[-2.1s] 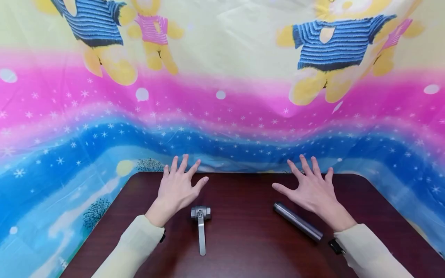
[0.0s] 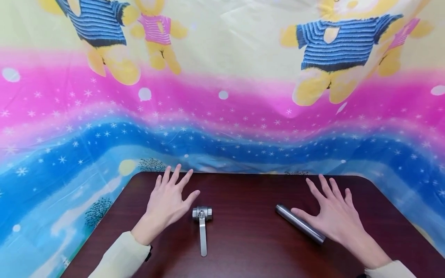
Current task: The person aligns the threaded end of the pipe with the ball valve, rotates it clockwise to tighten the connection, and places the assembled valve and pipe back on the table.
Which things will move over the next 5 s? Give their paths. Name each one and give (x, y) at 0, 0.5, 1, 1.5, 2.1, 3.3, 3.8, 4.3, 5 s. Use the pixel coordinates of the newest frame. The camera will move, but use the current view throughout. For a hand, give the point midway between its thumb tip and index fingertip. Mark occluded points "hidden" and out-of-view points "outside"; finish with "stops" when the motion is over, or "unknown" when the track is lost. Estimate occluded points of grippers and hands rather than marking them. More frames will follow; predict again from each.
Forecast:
threaded steel pipe: (300, 223) (300, 223) (300, 223) (300, 223) (300, 223) (305, 218) (308, 218) stops
left hand: (197, 182) (196, 188) (197, 203) (199, 212) (204, 215) (204, 215) (203, 215) (203, 215) (204, 212)
right hand: (303, 194) (307, 202) (310, 212) (314, 223) (317, 237) (322, 225) (323, 223) (322, 224) (323, 218)

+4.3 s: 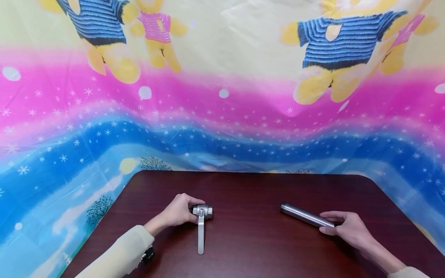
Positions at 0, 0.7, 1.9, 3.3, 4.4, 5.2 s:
metal ball valve with lever handle: (202, 214) (203, 210) (212, 202) (223, 197) stops
threaded steel pipe: (309, 217) (308, 214) (297, 205) (272, 197) (266, 198) (266, 198)
left hand: (203, 213) (205, 210) (212, 201) (222, 195) stops
right hand: (323, 223) (324, 218) (316, 205) (292, 198) (285, 198) unknown

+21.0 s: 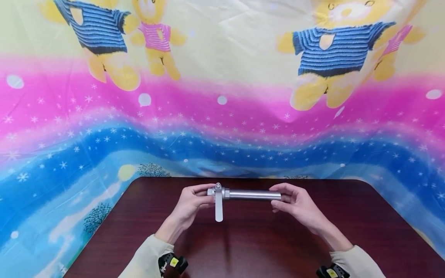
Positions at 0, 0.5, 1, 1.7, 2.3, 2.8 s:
metal ball valve with lever handle: (218, 195) (219, 198) (220, 199) (220, 206) (219, 214) (220, 217)
threaded steel pipe: (254, 195) (254, 197) (255, 199) (252, 206) (250, 214) (250, 217)
left hand: (218, 192) (219, 195) (221, 196) (221, 205) (221, 214) (220, 218)
right hand: (273, 197) (273, 199) (274, 202) (272, 210) (270, 219) (270, 220)

